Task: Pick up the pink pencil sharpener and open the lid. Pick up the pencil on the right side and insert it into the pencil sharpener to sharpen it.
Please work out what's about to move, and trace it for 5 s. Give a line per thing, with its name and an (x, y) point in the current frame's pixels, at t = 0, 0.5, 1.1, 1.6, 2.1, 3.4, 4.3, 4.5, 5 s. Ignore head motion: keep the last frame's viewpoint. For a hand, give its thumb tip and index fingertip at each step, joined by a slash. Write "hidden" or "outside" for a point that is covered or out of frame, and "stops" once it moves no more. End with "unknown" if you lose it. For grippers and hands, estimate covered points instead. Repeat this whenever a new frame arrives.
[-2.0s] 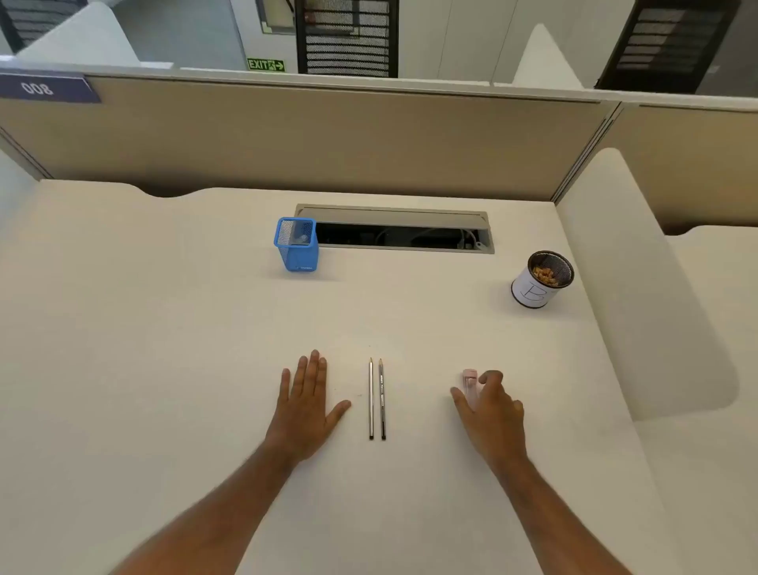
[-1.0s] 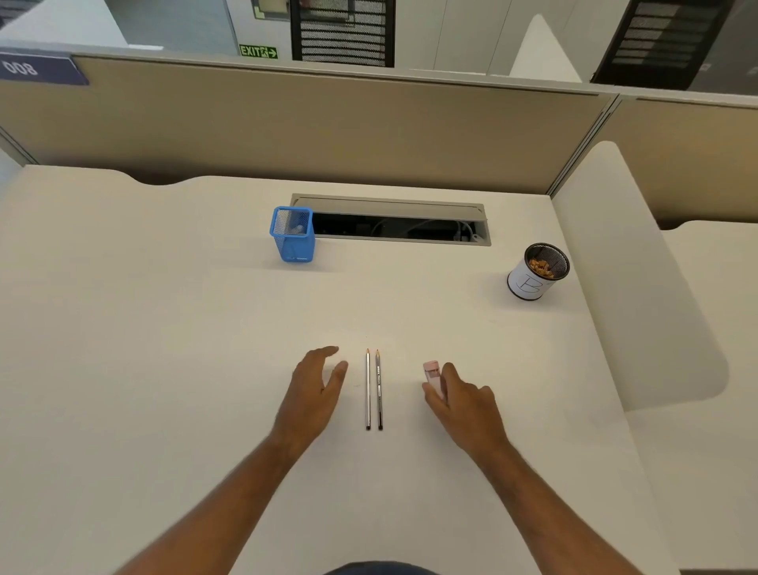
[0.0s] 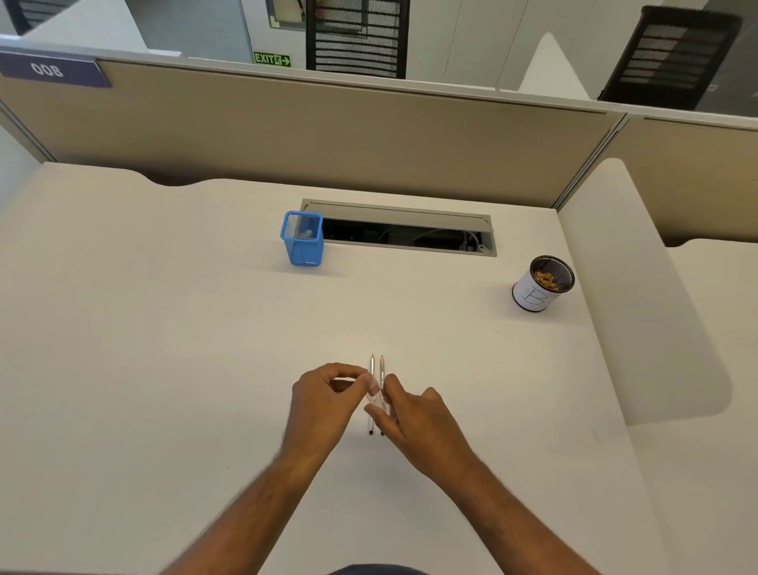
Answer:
pink and clear pencil sharpener: (377, 396) (377, 388) (370, 376) (335, 375) (335, 377) (332, 358) (337, 366) (338, 367) (332, 355)
silver and black pencil: (383, 395) (383, 395) (383, 395) (383, 395) (384, 393) (408, 387) (399, 373) (400, 376) (395, 366)
left hand: (367, 373)/(370, 374) (355, 368)/(363, 366) (380, 379)/(376, 368) (347, 378)/(348, 361) (334, 385)/(336, 359) (331, 367)/(329, 348) (337, 374)/(331, 352) (340, 374)/(333, 351) (335, 360)/(327, 341)
right hand: (365, 405)/(380, 384) (372, 399)/(386, 397) (365, 396)/(366, 389) (389, 405)/(401, 415) (383, 401)/(396, 408) (427, 407)/(427, 402) (428, 379)/(423, 375) (434, 364)/(422, 386) (431, 376)/(423, 371)

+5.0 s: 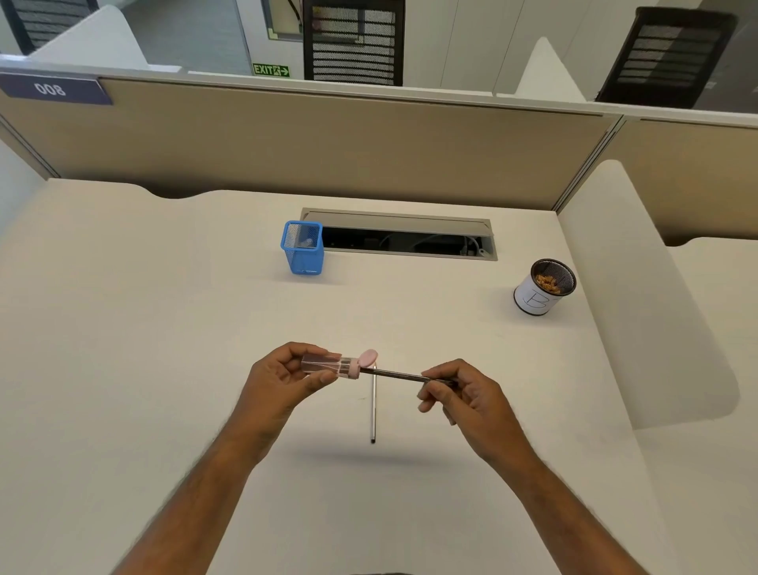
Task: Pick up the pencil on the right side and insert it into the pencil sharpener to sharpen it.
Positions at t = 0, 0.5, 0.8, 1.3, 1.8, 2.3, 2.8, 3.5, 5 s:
left hand: (336, 370)/(327, 351) (343, 370)/(331, 352) (340, 369)/(329, 350) (341, 385)/(331, 367) (344, 373)/(333, 354) (342, 382)/(335, 363) (342, 371)/(330, 353) stops
right hand: (432, 383)/(424, 379) (439, 364)/(417, 377) (436, 377)/(431, 370) (440, 362)/(435, 393) (437, 378)/(432, 372) (436, 370)/(431, 402) (435, 380)/(429, 374) (437, 371)/(421, 367) (435, 377)/(428, 381)

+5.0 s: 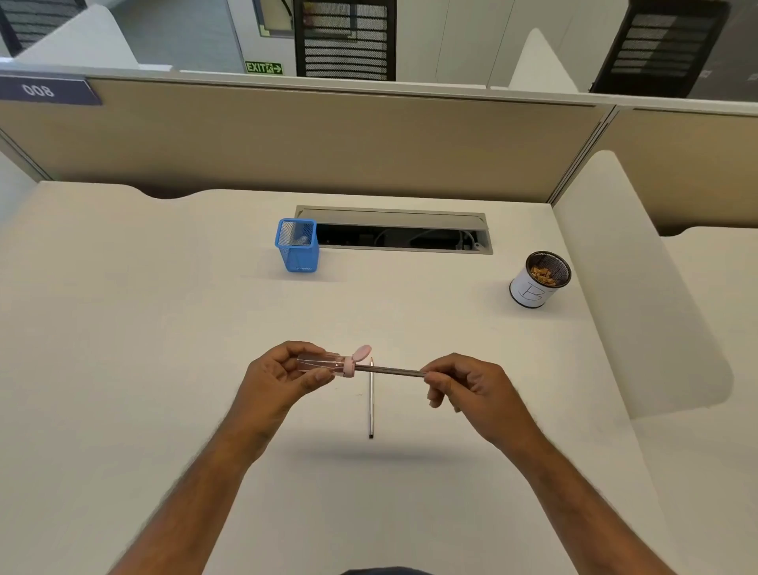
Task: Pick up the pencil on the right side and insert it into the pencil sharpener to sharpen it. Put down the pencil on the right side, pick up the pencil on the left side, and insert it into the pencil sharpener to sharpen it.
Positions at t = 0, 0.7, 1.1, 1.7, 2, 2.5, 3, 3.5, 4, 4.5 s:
pink and clear pencil sharpener: (328, 365) (329, 362) (328, 367) (327, 367) (323, 370) (322, 365) (326, 372) (310, 365) (311, 371) (309, 383)
silver and black pencil: (392, 371) (392, 366) (391, 374) (391, 373) (387, 377) (387, 372) (389, 381) (417, 384) (426, 387) (419, 390)
left hand: (335, 370)/(324, 352) (332, 366)/(323, 348) (331, 369)/(323, 351) (330, 370)/(322, 352) (326, 371)/(319, 354) (323, 367)/(317, 351) (329, 376)/(322, 358) (311, 369)/(304, 351) (315, 381)/(304, 363) (314, 392)/(303, 378)
right hand: (430, 371)/(423, 375) (426, 372)/(425, 366) (430, 366)/(423, 387) (427, 380)/(426, 373) (428, 371)/(423, 390) (422, 380)/(420, 368) (429, 373)/(426, 397) (441, 383)/(441, 410) (427, 409)/(433, 418) (421, 401)/(432, 408)

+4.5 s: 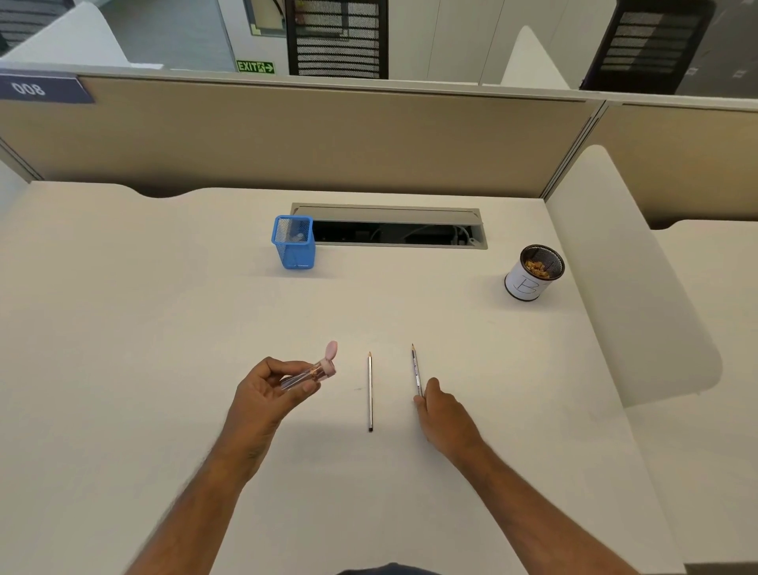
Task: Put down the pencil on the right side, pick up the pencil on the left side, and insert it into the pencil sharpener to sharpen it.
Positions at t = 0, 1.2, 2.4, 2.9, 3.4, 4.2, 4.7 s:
pink and clear pencil sharpener: (309, 376) (304, 381) (323, 373) (328, 371) (322, 365) (329, 368) (329, 368)
silver and black pencil: (370, 391) (369, 392) (386, 381) (393, 386) (389, 376) stops
left hand: (315, 385)/(303, 371) (308, 389)/(297, 377) (325, 377)/(321, 355) (330, 372)/(321, 356) (324, 364)/(316, 348) (328, 364)/(321, 353) (330, 364)/(322, 353)
right hand: (419, 394)/(430, 400) (370, 410)/(386, 411) (424, 393)/(423, 389) (431, 381)/(424, 403) (428, 385)/(424, 379) (430, 390)/(429, 377) (435, 372)/(422, 393)

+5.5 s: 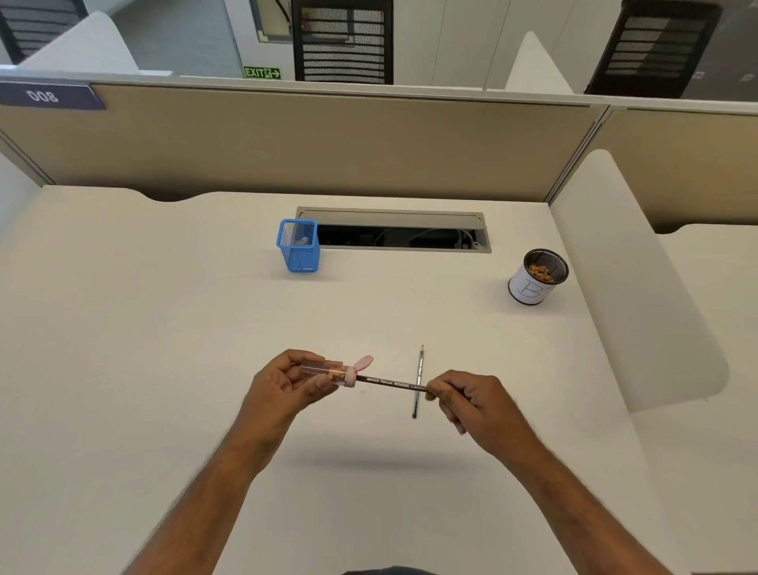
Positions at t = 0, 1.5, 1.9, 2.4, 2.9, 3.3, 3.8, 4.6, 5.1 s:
silver and black pencil: (393, 383) (399, 377) (401, 381) (396, 377) (400, 384) (395, 375) (397, 382) (398, 386) (417, 398)
right hand: (435, 380)/(429, 398) (432, 388)/(430, 381) (441, 376)/(434, 396) (430, 389)/(428, 375) (439, 377)/(433, 404) (430, 390)/(429, 377) (438, 374)/(430, 401) (435, 384)/(428, 400) (443, 397)/(440, 424)

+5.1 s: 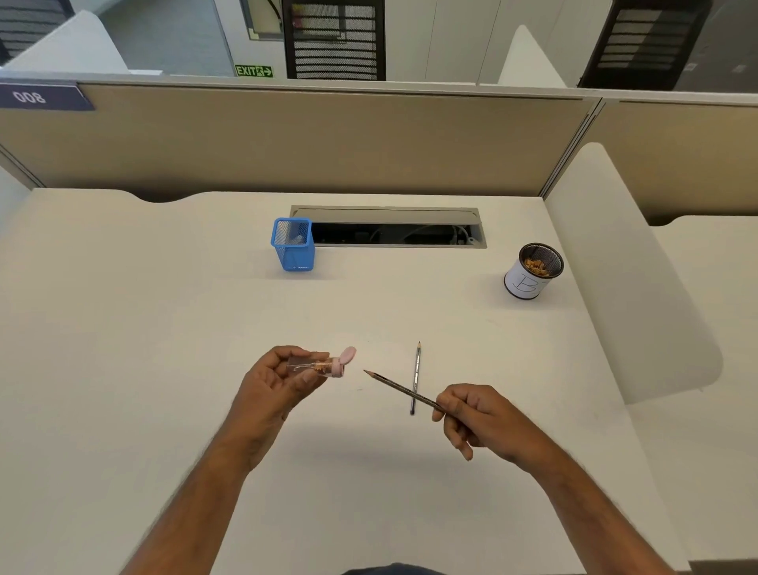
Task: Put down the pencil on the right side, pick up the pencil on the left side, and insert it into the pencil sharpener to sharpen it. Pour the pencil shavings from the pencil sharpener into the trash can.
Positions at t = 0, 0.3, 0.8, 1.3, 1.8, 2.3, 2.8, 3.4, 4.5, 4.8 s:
pink and clear pencil sharpener: (317, 366) (307, 372) (304, 384) (300, 387) (316, 387) (348, 386) (368, 379) (393, 367) (511, 281) (536, 258)
silver and black pencil: (415, 395) (411, 389) (393, 386) (378, 379) (389, 379) stops
left hand: (320, 367)/(312, 354) (311, 372)/(302, 359) (309, 390)/(300, 376) (304, 395)/(297, 384) (319, 394)/(309, 385) (347, 395)/(340, 377) (371, 384)/(359, 370) (393, 374)/(382, 378) (512, 272)/(513, 274) (536, 248)/(536, 250)
right hand: (441, 393)/(437, 420) (424, 409)/(428, 424) (392, 398)/(406, 407) (382, 386)/(392, 386) (377, 376)/(392, 379) (385, 355)/(372, 374) (394, 360)/(377, 371) (398, 371)/(391, 361) (517, 286)/(510, 280) (544, 263)/(534, 254)

